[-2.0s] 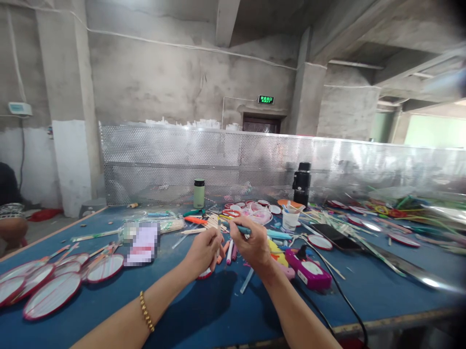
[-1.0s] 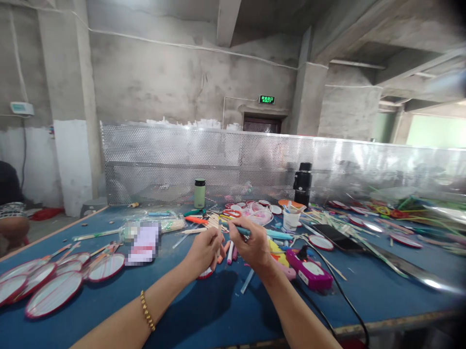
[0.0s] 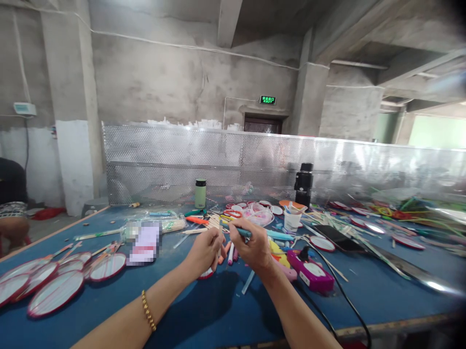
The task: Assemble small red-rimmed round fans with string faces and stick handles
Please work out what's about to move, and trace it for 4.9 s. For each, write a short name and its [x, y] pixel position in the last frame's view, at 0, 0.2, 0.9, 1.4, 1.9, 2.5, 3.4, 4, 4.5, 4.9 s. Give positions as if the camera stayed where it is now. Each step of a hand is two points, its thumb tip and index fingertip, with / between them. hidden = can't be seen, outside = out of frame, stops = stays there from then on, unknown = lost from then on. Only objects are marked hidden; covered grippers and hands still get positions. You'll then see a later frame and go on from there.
right hand: [233, 228]/[228, 232] [234, 227]/[229, 231] [234, 228]/[229, 231] [234, 227]/[229, 230] [234, 225]/[231, 230] [235, 226]/[230, 229] [235, 225]/[230, 228] [234, 226]/[229, 229] [237, 219]/[231, 215] [237, 222]/[232, 215]

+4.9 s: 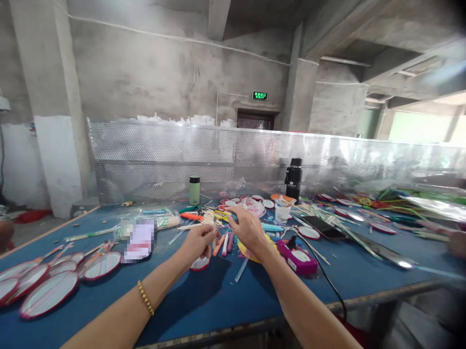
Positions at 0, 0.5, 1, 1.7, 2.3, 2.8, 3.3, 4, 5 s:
teal lighter: [234, 218] [232, 231] [233, 238] [235, 251] stops
purple lighter: [230, 243] [230, 243] [230, 243] [230, 243] [230, 243] [230, 243] [230, 243] [224, 230] [239, 216]
left hand: [221, 231]/[219, 239] [214, 226]/[213, 234] [213, 225]/[214, 234] [218, 230]/[217, 240] [219, 231]/[218, 241] [216, 229]/[213, 240] stops
right hand: [230, 216]/[226, 209] [234, 238]/[233, 241] [231, 244]/[230, 248] [235, 222]/[235, 227] [228, 242]/[230, 246] [220, 236]/[219, 239] [233, 238]/[230, 241] [227, 230]/[225, 233] [229, 213]/[228, 218]

